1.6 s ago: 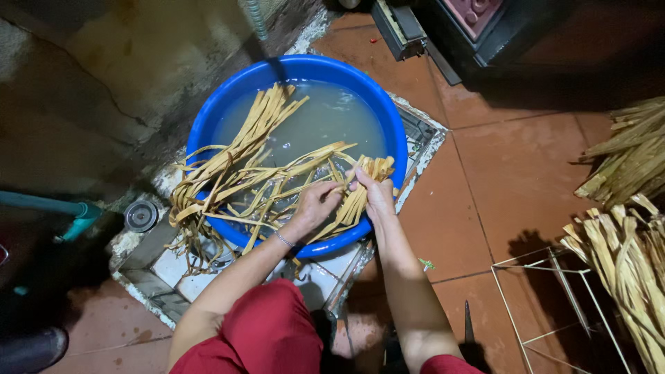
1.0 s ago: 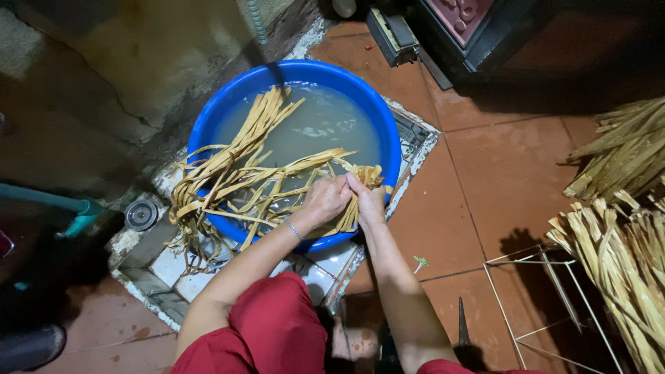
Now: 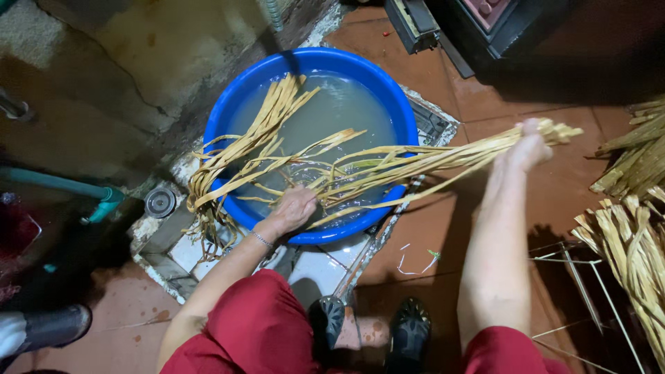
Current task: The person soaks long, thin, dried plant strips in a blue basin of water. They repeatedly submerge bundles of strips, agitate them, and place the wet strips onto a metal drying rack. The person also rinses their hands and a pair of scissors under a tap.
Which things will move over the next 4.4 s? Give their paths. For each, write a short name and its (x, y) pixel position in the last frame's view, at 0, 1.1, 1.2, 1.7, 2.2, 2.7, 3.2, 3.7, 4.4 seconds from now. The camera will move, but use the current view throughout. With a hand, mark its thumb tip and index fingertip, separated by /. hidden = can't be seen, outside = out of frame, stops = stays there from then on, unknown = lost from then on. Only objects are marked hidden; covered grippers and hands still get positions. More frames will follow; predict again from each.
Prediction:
bundle of dried plant strips: (426, 164) (363, 205) (362, 205) (369, 186) (386, 183) (375, 178) (371, 162) (404, 157) (418, 160)
left hand: (313, 202)/(311, 203) (309, 158)/(304, 159) (309, 144)/(303, 147) (355, 167)/(357, 158) (390, 146)/(394, 144) (380, 129)/(379, 134) (374, 146)/(372, 157) (373, 173)/(368, 178) (354, 198)/(352, 200)
right hand: (531, 123)/(538, 127) (374, 158)/(370, 162) (377, 158)/(372, 162) (384, 145)/(390, 143) (401, 136)/(398, 133) (388, 125)/(394, 115) (404, 121)/(400, 123) (479, 112)/(473, 121) (529, 122)/(526, 125)

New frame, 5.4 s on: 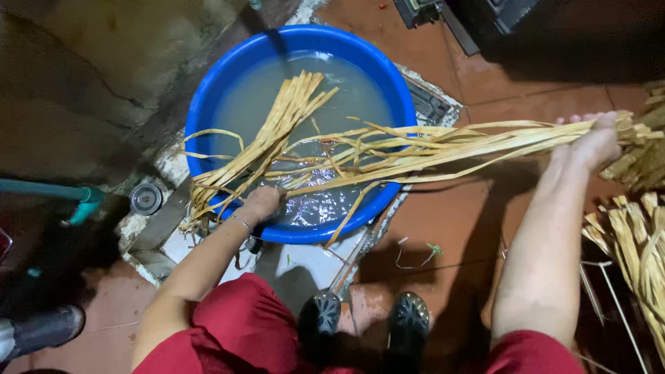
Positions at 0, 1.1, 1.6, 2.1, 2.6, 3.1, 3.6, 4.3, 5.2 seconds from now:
bundle of dried plant strips: (447, 149) (450, 77) (326, 169) (313, 167) (304, 164) (341, 145) (435, 91) (414, 142) (440, 149)
left hand: (280, 198)/(283, 196) (277, 111)/(280, 91) (300, 191)/(305, 185) (288, 204)/(289, 194) (273, 192)/(271, 190) (260, 180)/(262, 175) (262, 185)/(264, 180) (274, 182)/(271, 176) (287, 124)/(293, 124)
right hand: (613, 114)/(599, 121) outside/(621, 24) (346, 139)/(352, 132) (320, 182)/(318, 163) (324, 171)/(318, 161) (406, 94)/(409, 92) (615, 7)/outside (536, 94)/(569, 84) (556, 66)/(579, 54)

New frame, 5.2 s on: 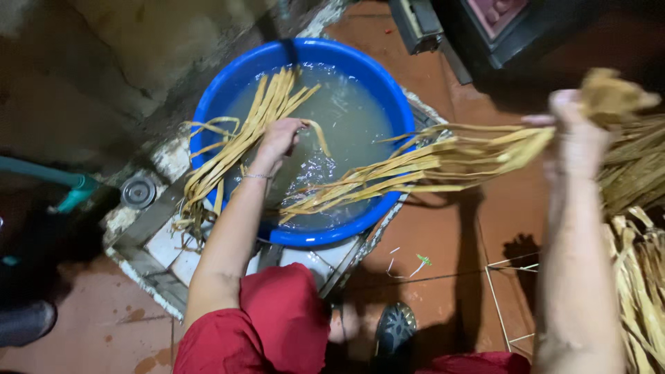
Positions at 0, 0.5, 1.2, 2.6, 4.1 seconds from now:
bundle of dried plant strips: (447, 161) (406, 173) (396, 175) (416, 166) (386, 180)
left hand: (299, 124)/(304, 125) (367, 112)/(372, 114) (398, 132)/(401, 131) (359, 172)/(359, 178) (342, 195)/(347, 189)
right hand: (560, 97)/(579, 89) (408, 123)/(398, 129) (404, 129)/(410, 122) (520, 97)/(515, 103) (434, 165)/(417, 143)

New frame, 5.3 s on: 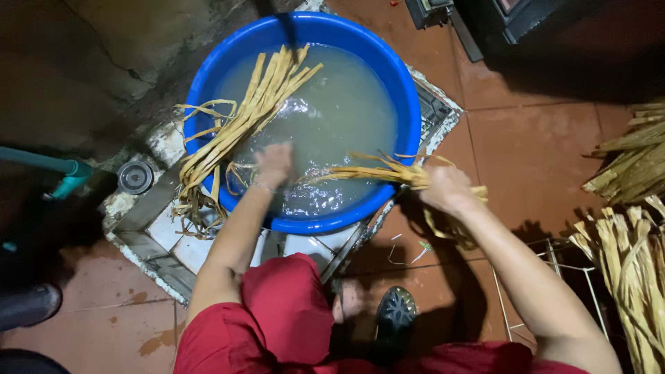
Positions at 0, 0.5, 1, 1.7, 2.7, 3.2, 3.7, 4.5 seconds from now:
bundle of dried plant strips: (416, 179) (378, 199) (401, 176) (405, 198) (499, 121) (495, 105) (558, 181) (624, 337)
left hand: (287, 158)/(290, 148) (325, 175)/(324, 173) (283, 156)/(284, 152) (335, 173)/(327, 171) (529, 114)/(530, 88) outside (549, 21)/(541, 25) (537, 242)/(523, 235)
right hand: (427, 189)/(422, 175) (390, 206)/(388, 201) (414, 182)/(402, 170) (461, 123)/(465, 120) (531, 152)/(554, 111) (422, 160)/(429, 148) (545, 264)/(571, 251) outside

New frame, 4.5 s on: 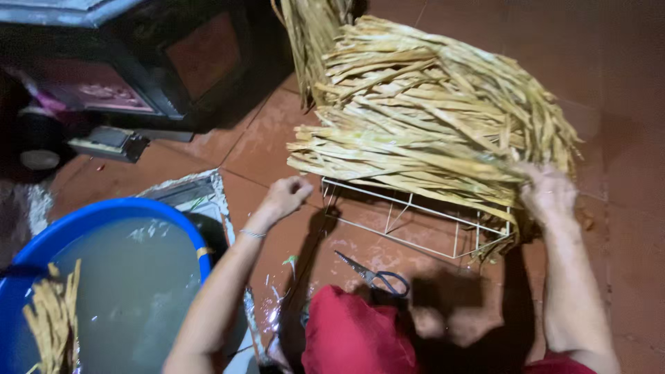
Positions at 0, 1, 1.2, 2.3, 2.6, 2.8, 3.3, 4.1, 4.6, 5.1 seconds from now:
bundle of dried plant strips: (54, 327) (49, 322) (48, 349) (151, 369) (140, 368) outside (134, 358) stops
thin bunch of dried plant strips: hidden hidden hidden hidden hidden hidden (195, 247) (221, 218) (232, 206) (212, 285)
left hand: (309, 189)/(305, 193) (142, 276)/(92, 266) (115, 324)/(31, 338) (157, 345)/(140, 342) (155, 299)/(156, 299) (141, 282)/(154, 279) (184, 269)/(194, 272) (165, 312)/(169, 317) (162, 343)/(169, 343) (185, 363)/(187, 366)
right hand: (533, 184)/(515, 170) (349, 209)/(343, 186) (262, 261)/(245, 249) (195, 290)/(200, 286) (160, 287)/(162, 286) (150, 270)/(143, 280) (199, 191)/(198, 196) (262, 117)/(265, 120) (294, 77)/(289, 81) (192, 255)/(189, 259)

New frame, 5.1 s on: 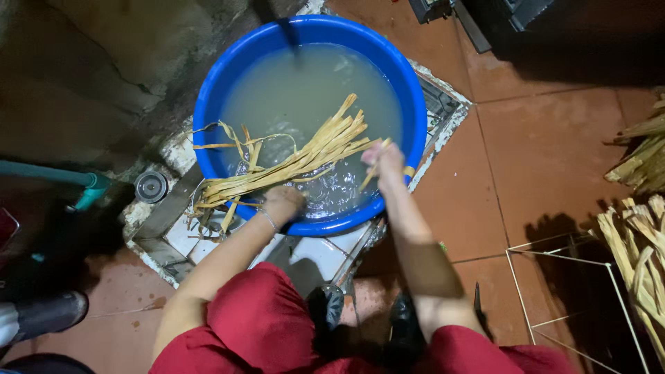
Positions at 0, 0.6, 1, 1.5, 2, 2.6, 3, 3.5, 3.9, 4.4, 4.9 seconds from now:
thin bunch of dried plant strips: (366, 182) (351, 186) (348, 179) (371, 183) (412, 150) (449, 152) (429, 150) (349, 189) (347, 185) (365, 177) (399, 152)
left hand: (298, 204)/(295, 205) (309, 203)/(311, 199) (331, 158)/(330, 147) (372, 144)/(382, 139) (350, 177)/(348, 179) (325, 192)/(322, 191) (301, 205)/(304, 199) (313, 174)/(316, 162) (331, 157)/(328, 157) (372, 134)/(375, 131) (376, 168)/(370, 170)
right hand: (380, 147)/(376, 147) (367, 136)/(368, 135) (362, 129)/(359, 128) (382, 131)/(372, 133) (496, 105)/(489, 110) (617, 103)/(618, 102) (537, 96)/(533, 100) (352, 154)/(349, 153) (354, 141)/(353, 143) (379, 129)/(369, 126) (454, 111)/(449, 116)

